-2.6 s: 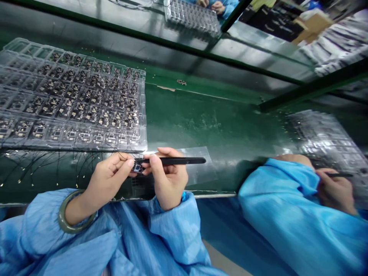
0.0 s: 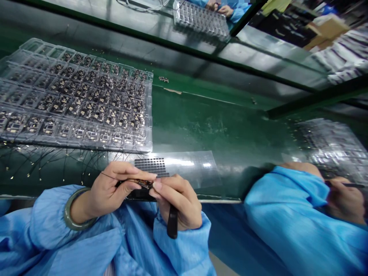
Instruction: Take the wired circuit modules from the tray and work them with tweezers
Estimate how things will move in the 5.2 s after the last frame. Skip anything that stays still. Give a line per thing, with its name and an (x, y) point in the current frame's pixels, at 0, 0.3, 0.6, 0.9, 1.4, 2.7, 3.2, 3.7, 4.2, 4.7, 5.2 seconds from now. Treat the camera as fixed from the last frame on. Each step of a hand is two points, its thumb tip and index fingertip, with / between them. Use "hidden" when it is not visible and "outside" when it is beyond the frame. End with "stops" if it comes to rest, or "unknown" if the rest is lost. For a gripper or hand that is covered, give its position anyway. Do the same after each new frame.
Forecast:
black tweezers: (173, 215) (168, 212) (172, 195) (167, 188) (216, 174) (46, 95) (47, 90) (174, 97) (159, 114) (161, 116) (191, 88)
wired circuit module: (144, 183) (146, 184) (147, 178) (145, 177) (180, 150) hidden hidden hidden hidden hidden hidden
left hand: (138, 183)/(145, 173) (138, 179)/(142, 180) (140, 177)/(146, 174) (142, 172)/(140, 174) (141, 182)/(146, 167) (54, 128)/(51, 114) (53, 129)/(50, 116) (26, 124)/(16, 112) (64, 125)/(61, 117) unknown
right hand: (152, 191)/(152, 184) (149, 194)/(149, 181) (155, 179)/(153, 175) (152, 176)/(149, 176) (186, 156)/(185, 156) (52, 89)/(55, 93) (54, 89)/(51, 82) (163, 95)/(162, 104) (150, 113)/(151, 116) (154, 113)/(153, 115) (179, 83)/(170, 92)

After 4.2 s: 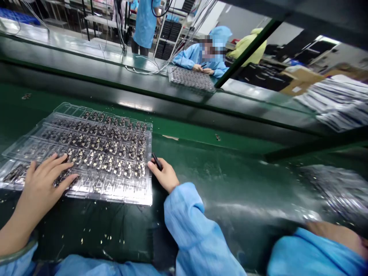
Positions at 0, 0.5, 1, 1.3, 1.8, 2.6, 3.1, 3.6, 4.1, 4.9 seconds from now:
black tweezers: (157, 162) (159, 164) (182, 147) (214, 186) (211, 243) (196, 240) (198, 241) (196, 242) (200, 246) (214, 249)
clear sheet of black stickers: (184, 242) (184, 242) (184, 242) (184, 242) (178, 244) (175, 234) stops
right hand: (149, 162)/(150, 162) (152, 162)/(152, 162) (172, 144)/(165, 146) (215, 171)/(194, 163) (217, 241)/(196, 231) (177, 229)/(179, 228) (179, 229)/(181, 225) (176, 230)/(180, 224) (181, 230)/(185, 228) (202, 234)/(205, 227)

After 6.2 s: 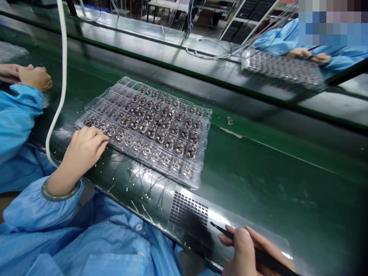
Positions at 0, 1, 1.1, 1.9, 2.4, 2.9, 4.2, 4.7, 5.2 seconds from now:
black tweezers: (253, 249) (225, 234) (214, 222) (207, 231) (202, 240) (203, 249) (244, 244) (237, 234) (219, 223)
wired circuit module: (105, 132) (126, 169) (143, 184) (170, 208) (170, 210) (170, 209) (171, 209) (175, 210) (171, 215)
left hand: (106, 142)/(107, 140) (112, 164)/(112, 167) (126, 177)/(127, 181) (159, 200)/(159, 201) (162, 201)/(160, 203) (161, 198)/(161, 199) (158, 195)/(157, 202) (164, 198)/(166, 200) (166, 202)/(163, 207)
right hand: (236, 226)/(247, 226) (210, 219)/(194, 218) (198, 209)/(183, 202) (184, 207)/(182, 203) (182, 212)/(184, 206) (181, 213)/(185, 208) (223, 224)/(214, 217) (232, 226)/(225, 220) (204, 208)/(203, 209)

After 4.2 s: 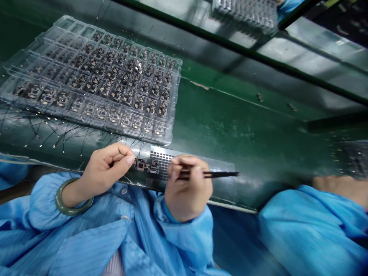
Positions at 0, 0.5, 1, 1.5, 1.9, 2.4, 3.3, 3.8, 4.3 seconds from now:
black tweezers: (207, 175) (202, 168) (187, 165) (187, 175) (177, 165) (172, 188) (159, 190) (159, 69) (62, 84)
wired circuit module: (145, 166) (149, 165) (147, 171) (147, 170) (148, 162) (144, 173) (133, 182) hidden hidden
left hand: (131, 157)/(131, 164) (138, 158)/(140, 160) (140, 162)/(139, 167) (139, 162)/(138, 166) (136, 155)/(137, 159) (133, 168)/(134, 155) (126, 179)/(127, 182) (71, 113)/(57, 90) (71, 112)/(67, 99)
right hand: (191, 164)/(183, 161) (197, 163)/(192, 160) (174, 155)/(173, 157) (160, 165)/(170, 162) (164, 160)/(160, 160) (153, 175)/(153, 178) (137, 190)/(138, 183) (129, 67)/(128, 50) (54, 81)/(70, 86)

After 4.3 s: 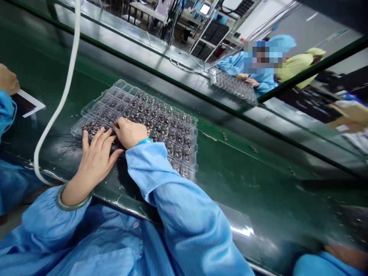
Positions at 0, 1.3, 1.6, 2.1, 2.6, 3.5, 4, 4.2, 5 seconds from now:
black tweezers: (116, 126) (215, 222) (205, 222) (187, 208) (193, 210) (215, 219) (213, 219) (213, 219) (218, 219)
wired circuit module: hidden (112, 138) (113, 139) (113, 139) (117, 147) (189, 206) stops
clear sheet of black stickers: hidden (236, 240) (221, 225) (206, 212) (207, 213) (216, 217) stops
left hand: (121, 150)/(117, 137) (111, 139)/(108, 135) (121, 141)/(106, 135) (113, 139)/(106, 138) (115, 152)/(111, 141) (176, 203)/(175, 200) (175, 200)/(175, 196) stops
right hand: (113, 124)/(118, 126) (212, 220)/(206, 206) (201, 221)/(199, 205) (185, 207)/(186, 192) (189, 206)/(188, 194) (194, 205)/(191, 208) (192, 202)/(190, 206) (192, 203)/(190, 207) (198, 203)/(191, 205)

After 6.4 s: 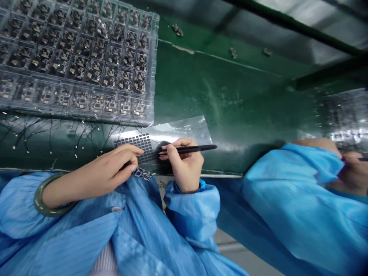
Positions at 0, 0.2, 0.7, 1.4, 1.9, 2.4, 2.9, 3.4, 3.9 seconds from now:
black tweezers: (187, 150) (187, 150) (187, 151) (186, 151) (178, 154) (174, 155) (176, 159) (177, 160) (176, 173)
wired circuit module: (143, 174) (143, 174) (143, 173) (143, 174) (142, 171) (139, 168) stops
left hand: (134, 165)/(134, 172) (135, 165)/(134, 172) (134, 165)/(133, 172) (133, 164)/(133, 171) (133, 162)/(134, 169) (133, 159)/(137, 164) (134, 158)/(137, 164) (134, 158)/(137, 164) (134, 157)/(137, 161)
right hand: (167, 144)/(173, 144) (167, 144)/(172, 144) (167, 145)/(171, 144) (166, 145)/(170, 142) (157, 149)/(162, 145) (148, 150)/(153, 146) (151, 153)/(155, 151) (151, 152)/(155, 150) (147, 162)/(146, 160)

